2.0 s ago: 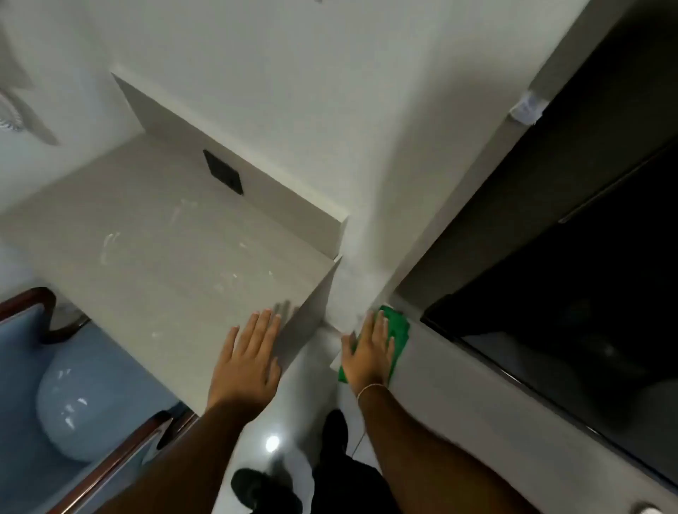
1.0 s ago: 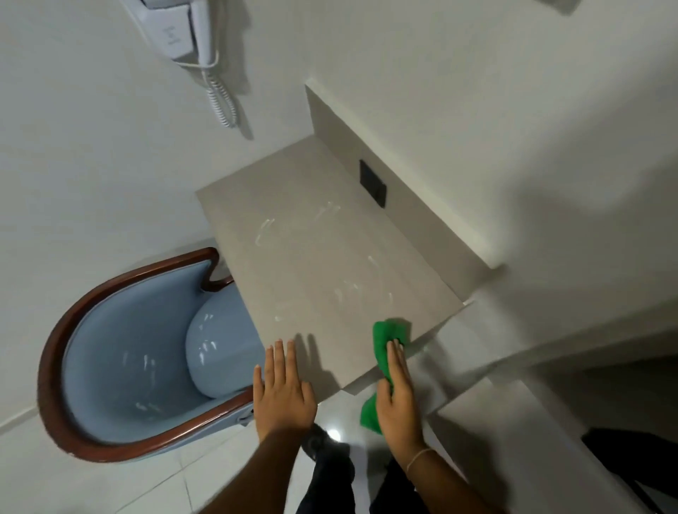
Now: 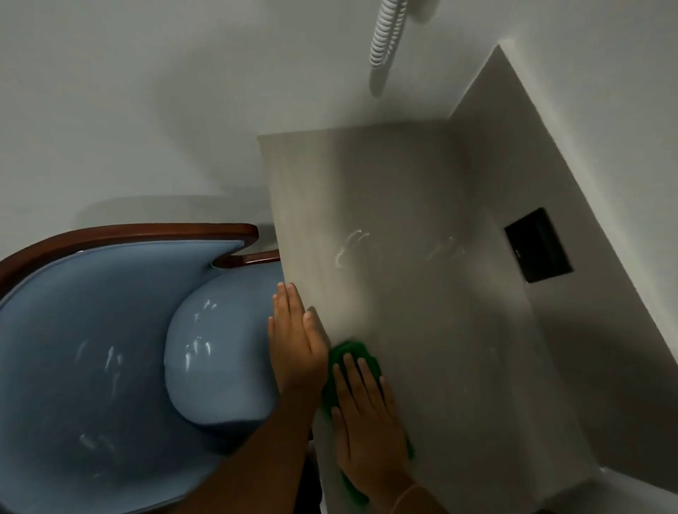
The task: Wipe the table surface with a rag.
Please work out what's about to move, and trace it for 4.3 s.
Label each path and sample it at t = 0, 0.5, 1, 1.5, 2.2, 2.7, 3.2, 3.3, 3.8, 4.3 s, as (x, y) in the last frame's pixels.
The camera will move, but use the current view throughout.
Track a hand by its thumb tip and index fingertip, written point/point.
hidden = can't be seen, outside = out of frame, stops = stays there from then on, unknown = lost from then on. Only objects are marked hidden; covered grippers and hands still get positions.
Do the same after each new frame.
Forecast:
green rag: (363, 408) (318, 190) (365, 308) (381, 208) (448, 176) (346, 299) (515, 345) (514, 385) (383, 473) (538, 419)
left hand: (304, 314)/(284, 289) (308, 312)/(280, 288) (303, 314)/(279, 290) (306, 310)/(280, 288) (306, 312)/(281, 288) (306, 313)/(282, 286) (306, 313)/(283, 286) (308, 313)/(285, 285) (319, 361)/(293, 331) (325, 418)/(305, 384)
right hand: (339, 407)/(343, 367) (300, 182)/(301, 160) (346, 308)/(345, 275) (364, 200)/(372, 175) (439, 167)/(448, 150) (336, 302)/(325, 272) (502, 336)/(511, 307) (503, 375)/(516, 347) (355, 480)/(364, 432) (515, 412)/(540, 382)

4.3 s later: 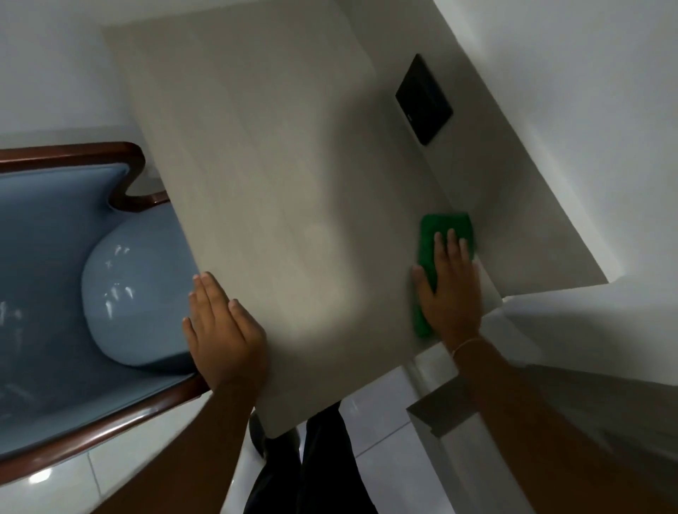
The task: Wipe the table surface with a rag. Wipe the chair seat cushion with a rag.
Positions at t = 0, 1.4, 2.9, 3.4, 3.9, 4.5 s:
green rag: (441, 267) (194, 283) outside (77, 403) (38, 354) (68, 370)
left hand: (229, 305)/(202, 278) outside outside outside outside outside
right hand: (419, 265)/(441, 236) (202, 294)/(185, 274) outside/(20, 254) (40, 397)/(76, 371) (17, 335)/(32, 338) (54, 368)/(78, 348)

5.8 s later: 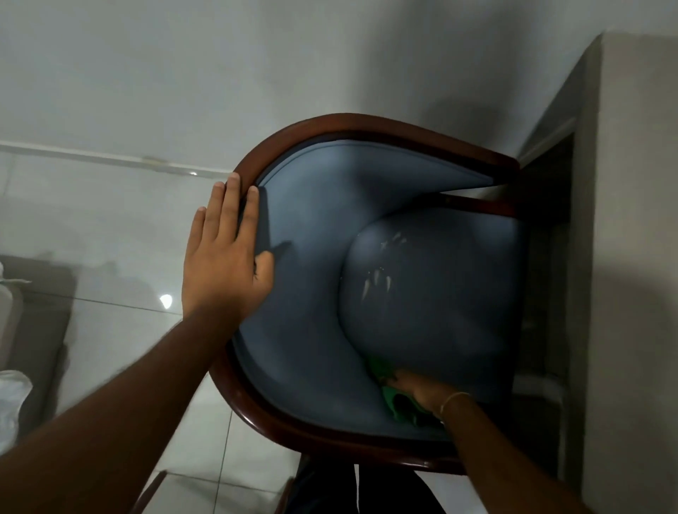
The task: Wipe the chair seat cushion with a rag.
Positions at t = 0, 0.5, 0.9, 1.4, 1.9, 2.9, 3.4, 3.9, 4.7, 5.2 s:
green rag: (396, 393) (401, 332) (357, 314) (403, 249) (365, 326) (379, 289) (381, 261) (448, 233) (369, 341) (469, 305)
left hand: (259, 250)/(247, 187) (322, 327)/(311, 265) (331, 390)/(326, 342) (330, 397)/(319, 363) (327, 344)/(323, 299) (302, 302)/(308, 267) (307, 298)/(306, 269) stops
right hand: (381, 378)/(383, 367) (401, 310)/(401, 302) (345, 336)/(342, 308) (395, 244)/(406, 221) (365, 352)/(356, 321) (375, 302)/(372, 274) (375, 266)/(373, 240) (450, 230)/(456, 209) (378, 365)/(360, 344) (463, 309)/(474, 288)

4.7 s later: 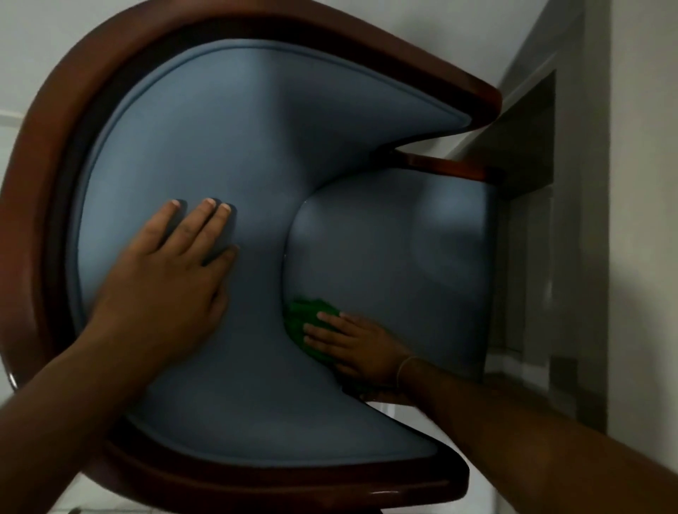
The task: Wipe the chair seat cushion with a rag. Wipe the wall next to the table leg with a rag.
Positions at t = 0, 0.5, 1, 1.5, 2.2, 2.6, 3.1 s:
green rag: (322, 331) (437, 279) (370, 271) outside hidden outside outside
left hand: (223, 278)/(223, 241) (224, 278)/(225, 240) (235, 289)/(233, 243) unknown
right hand: (334, 359)/(310, 336) (431, 285)/(442, 259) (383, 263)/(389, 241) outside unknown

